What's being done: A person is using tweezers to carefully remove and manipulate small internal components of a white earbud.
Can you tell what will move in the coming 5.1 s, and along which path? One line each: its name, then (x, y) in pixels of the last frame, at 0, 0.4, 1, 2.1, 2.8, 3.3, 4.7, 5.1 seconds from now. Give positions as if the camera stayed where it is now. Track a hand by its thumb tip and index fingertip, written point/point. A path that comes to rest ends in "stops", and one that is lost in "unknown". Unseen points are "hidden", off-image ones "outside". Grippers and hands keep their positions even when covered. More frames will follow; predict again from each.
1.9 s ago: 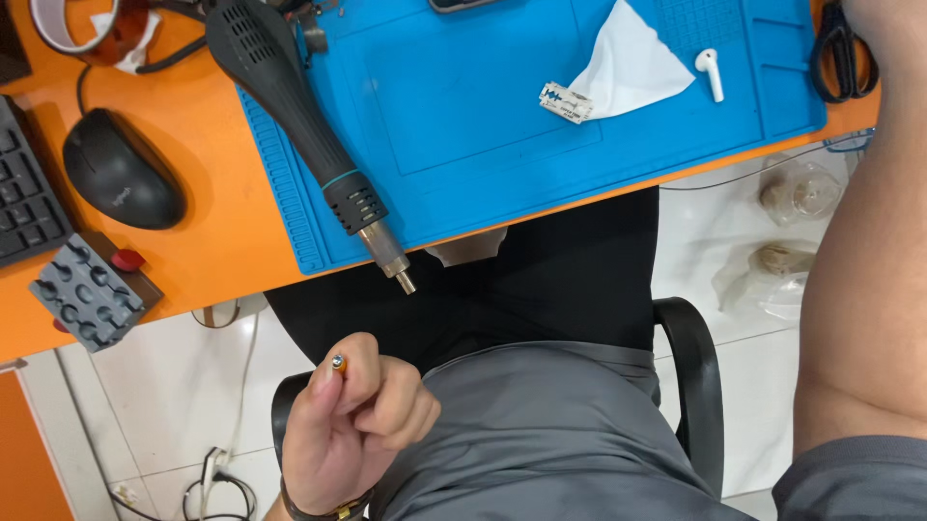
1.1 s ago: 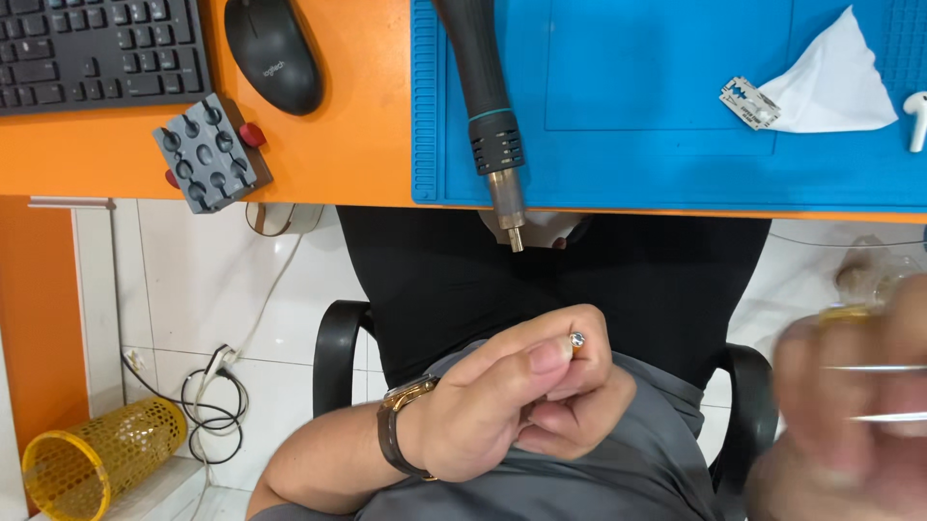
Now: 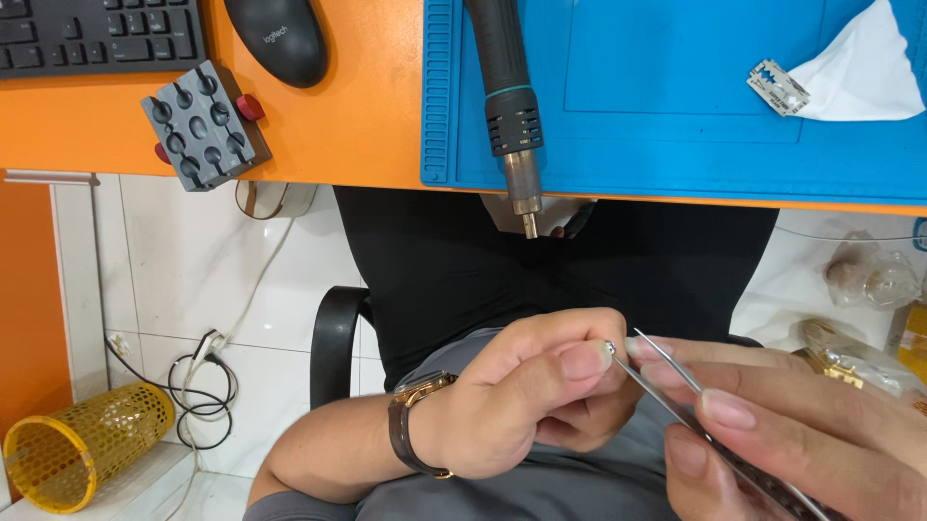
white earbud with orange-taped stem: (607, 349) (611, 342) (615, 342) (625, 348) (635, 361) (641, 376) (638, 413) (620, 412)
metal tweezers: (739, 452) (781, 413) (783, 439) (742, 339) (823, 372) (748, 371) (750, 386) (720, 402)
left hand: (598, 349)/(574, 393) (601, 341)/(577, 389) (606, 344)/(579, 388) (613, 350)/(588, 394) (626, 362)/(584, 408) (631, 378)/(625, 427) (624, 413)/(595, 434) (605, 416)/(591, 426)
right hand: (677, 450)/(690, 380) (712, 409)/(720, 365) (705, 411)/(719, 366) (723, 368)/(711, 338) (742, 382)/(686, 341) (671, 362)/(640, 355) (656, 423)/(648, 391) (624, 427)/(636, 411)

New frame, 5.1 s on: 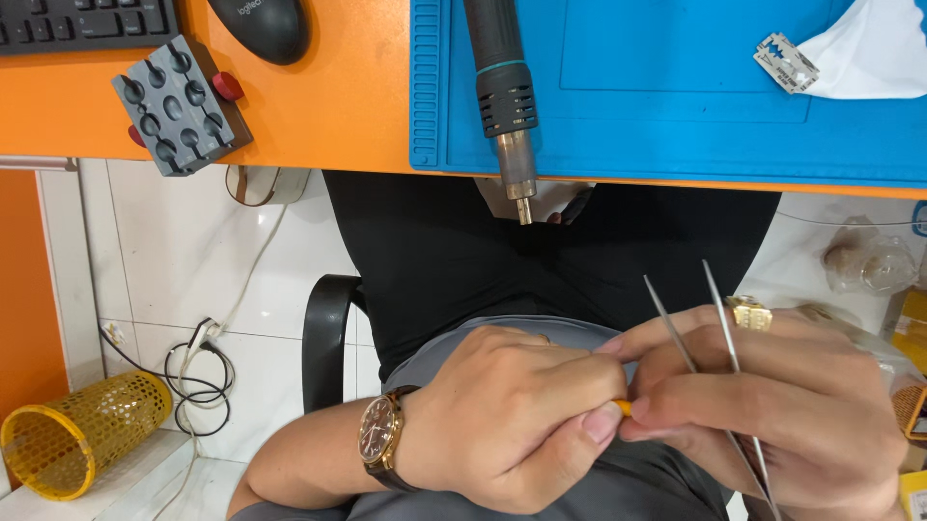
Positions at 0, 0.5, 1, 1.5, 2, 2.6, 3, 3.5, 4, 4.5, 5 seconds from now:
white earbud with orange-taped stem: (620, 408) (573, 345) (550, 267) (545, 255) (543, 257) (545, 259) (553, 272) (569, 334) (567, 334) (564, 317) (552, 269)
metal tweezers: (724, 398) (648, 322) (615, 265) (608, 259) (609, 262) (612, 263) (622, 276) (658, 328) (657, 333) (644, 310) (622, 280)
left hand: (604, 412)/(589, 421) (562, 349)/(546, 359) (534, 268)/(535, 289) (525, 250)/(534, 278) (522, 250)/(533, 279) (526, 252)/(534, 283) (533, 264)/(540, 293) (554, 327)/(553, 340) (560, 336)/(551, 348) (554, 318)/(544, 334) (541, 266)/(537, 305)
right hand: (623, 423)/(636, 407) (589, 341)/(599, 343) (554, 273)/(571, 268) (550, 259)/(566, 259) (551, 261)/(567, 261) (553, 265)/(569, 265) (563, 277)/(584, 275) (571, 357)/(596, 327) (599, 344)/(602, 330) (603, 310)/(602, 315) (593, 272)/(596, 266)

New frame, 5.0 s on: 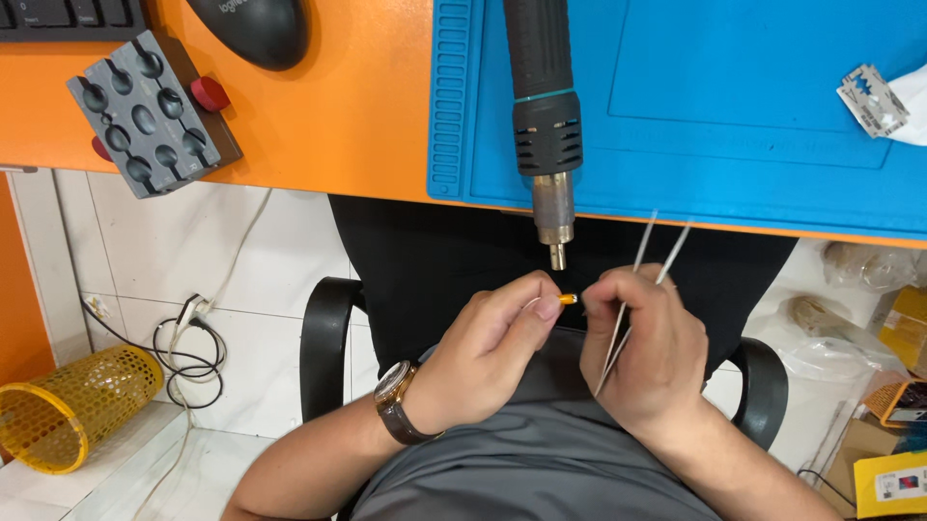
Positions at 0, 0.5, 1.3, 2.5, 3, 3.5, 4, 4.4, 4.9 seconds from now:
white earbud with orange-taped stem: (563, 300) (570, 318) (562, 298) (549, 301) (586, 387) (598, 397) (608, 412) (612, 449) (608, 429)
metal tweezers: (633, 304) (678, 338) (657, 318) (646, 326) (707, 426) (700, 425) (769, 461) (745, 520) (712, 498)
left hand: (552, 299)/(545, 335) (558, 314)/(547, 348) (555, 302)/(548, 327) (543, 307)/(540, 333) (581, 406)/(567, 413) (594, 404)/(558, 435) (598, 413)/(563, 447) (608, 474)/(595, 458) (604, 464)/(645, 428)
right hand: (603, 291)/(607, 288) (591, 324)/(648, 352) (592, 295)/(623, 341) (580, 298)/(614, 350) (631, 392)/(662, 445) (654, 380)/(671, 440) (686, 448)/(689, 432) outside/(746, 512) outside/(699, 482)

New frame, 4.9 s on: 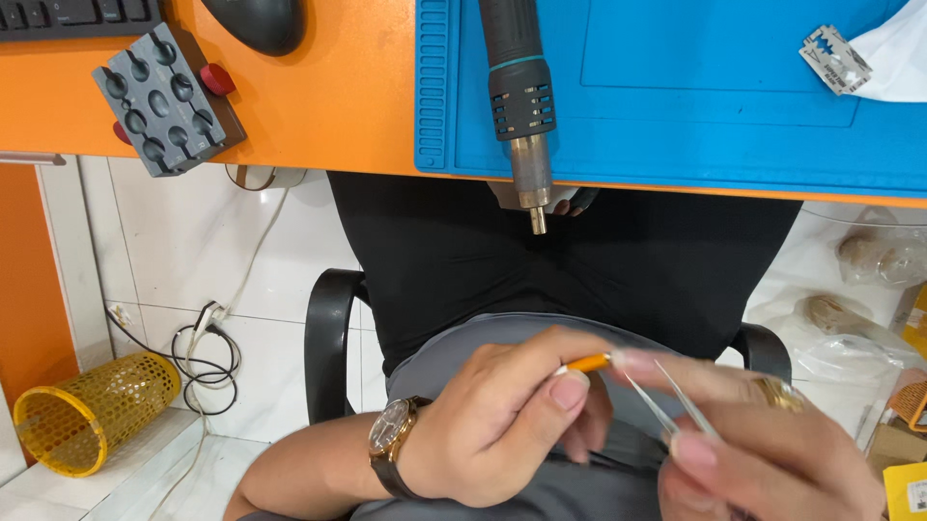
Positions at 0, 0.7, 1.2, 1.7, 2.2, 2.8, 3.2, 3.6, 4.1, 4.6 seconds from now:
white earbud with orange-taped stem: (584, 363) (574, 351) (577, 381) (577, 376) (575, 371) (571, 398) (581, 405) (587, 408) (600, 396) (607, 419)
metal tweezers: (695, 441) (735, 463) (699, 462) (678, 460) (739, 434) (755, 431) (728, 445) (729, 446) (745, 421) (749, 460)
left hand: (575, 388)/(623, 367) (565, 358)/(594, 386) (569, 380)/(563, 416) (566, 376)/(565, 405) (568, 365)/(583, 409) (536, 435)/(576, 429) (548, 493)/(579, 425) outside/(578, 419) (585, 411)/(602, 399) (588, 431)/(605, 423)
right hand: (693, 477)/(681, 426) (737, 500)/(701, 423) (688, 481)/(679, 418) (650, 463)/(658, 407) (660, 418)/(673, 371) (671, 444)/(649, 426) (659, 462)/(644, 472) (694, 461)/(644, 404) (722, 442)/(684, 415) (700, 465)/(680, 468)

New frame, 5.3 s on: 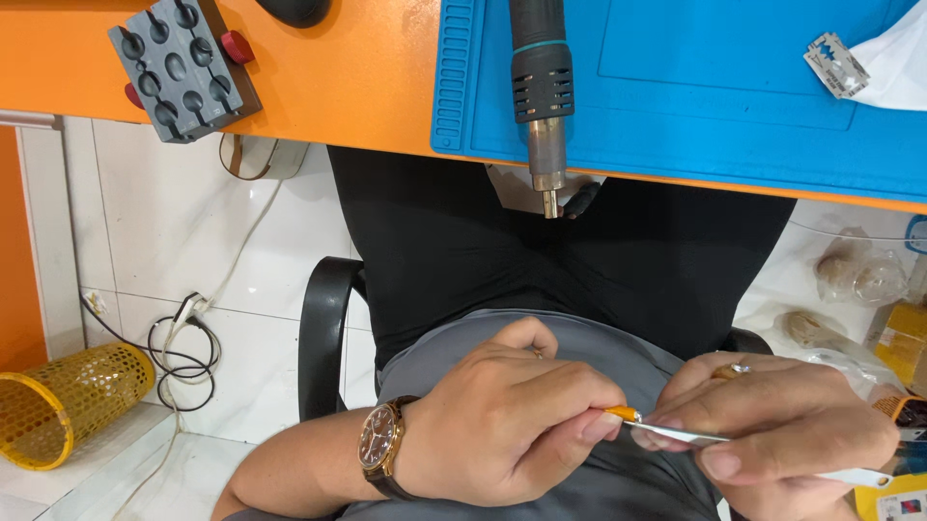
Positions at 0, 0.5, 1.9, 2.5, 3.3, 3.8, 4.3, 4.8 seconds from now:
metal tweezers: (760, 452) (758, 463) (747, 461) (738, 480) (711, 476) (705, 465) (764, 421) (730, 402)
left hand: (599, 418)/(608, 418) (590, 415)/(597, 417) (590, 416)/(589, 446) (584, 410)/(584, 440) (581, 406)/(587, 451) (595, 413)/(610, 451) (597, 412)/(603, 451) (604, 389)/(593, 450)
right hand: (713, 470)/(713, 463) (717, 452)/(692, 439) (715, 471)/(695, 458) (699, 495)/(676, 453) outside/(666, 482) (708, 514)/(660, 466) (652, 428)/(630, 395) (653, 391)/(625, 381)

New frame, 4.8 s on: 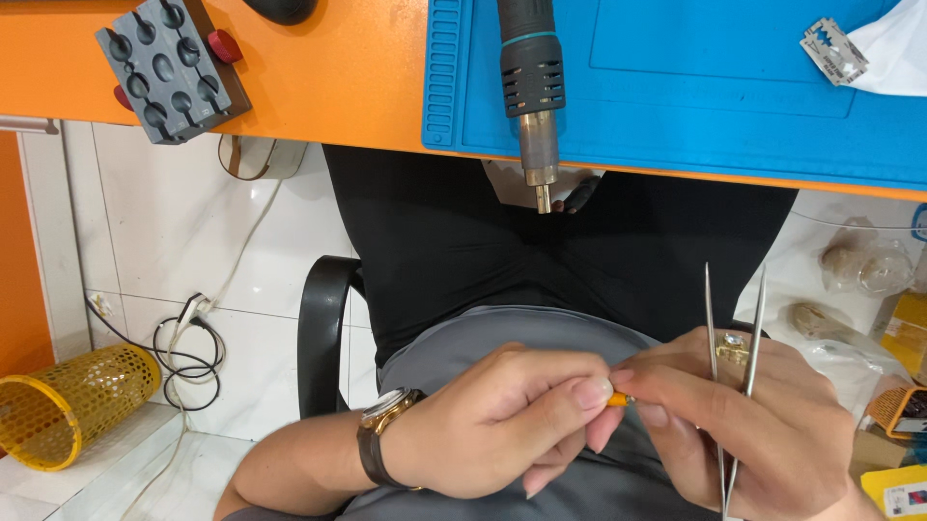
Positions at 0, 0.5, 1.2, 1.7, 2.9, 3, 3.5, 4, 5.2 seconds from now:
white earbud with orange-taped stem: (616, 398) (609, 390) (635, 436) (633, 440) (635, 450) (633, 451) (628, 425) (600, 388) (599, 382)
metal tweezers: (731, 398) (719, 383) (767, 400) (769, 408) (743, 400) (739, 397) (738, 384) (771, 377) (719, 399)
left hand: (602, 386)/(592, 448) (597, 372)/(569, 428) (611, 438)/(612, 448) (613, 445)/(608, 446) (615, 452)/(580, 459) (613, 450)/(578, 459) (614, 412)/(591, 467) (600, 399)/(570, 433) (596, 397)/(588, 421)
right hand: (652, 388)/(624, 377) (651, 369)/(624, 370) (643, 438)/(651, 429) (651, 441)/(658, 431) (663, 446)/(664, 441) (659, 446)/(666, 441) (644, 421)/(629, 400) (740, 431)/(671, 358) (619, 393)/(608, 380)

